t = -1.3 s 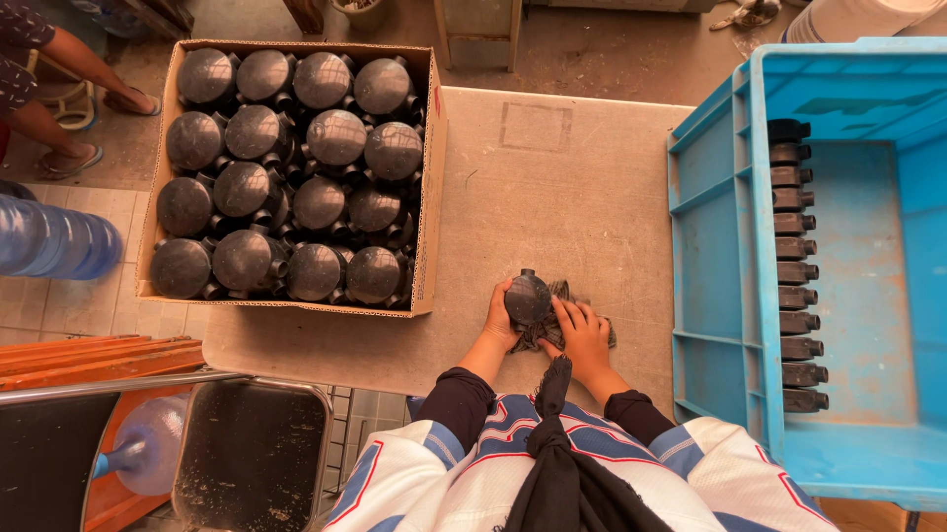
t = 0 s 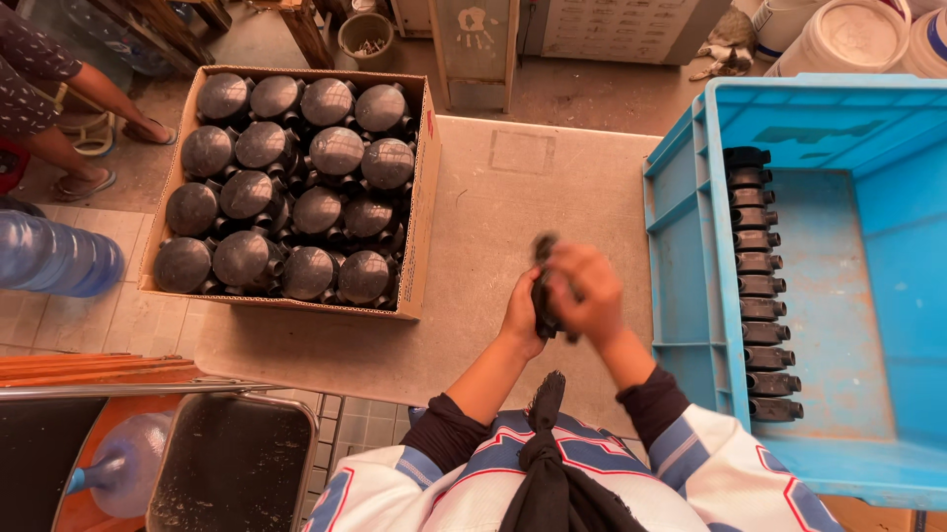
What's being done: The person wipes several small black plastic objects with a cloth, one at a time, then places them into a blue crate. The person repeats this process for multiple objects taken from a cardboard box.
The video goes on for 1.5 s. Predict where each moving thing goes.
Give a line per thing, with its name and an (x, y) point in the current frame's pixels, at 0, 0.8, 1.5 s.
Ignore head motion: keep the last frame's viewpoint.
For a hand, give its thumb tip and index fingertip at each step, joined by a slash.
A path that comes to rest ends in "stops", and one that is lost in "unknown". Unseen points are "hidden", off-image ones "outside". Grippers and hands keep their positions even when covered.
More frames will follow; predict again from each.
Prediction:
round black plastic part: (543, 300) (525, 290) (552, 289)
dark wiping cloth: (559, 281) (566, 267) (558, 246)
right hand: (545, 288)/(544, 273) (501, 297)/(512, 279) (554, 258)/(555, 248)

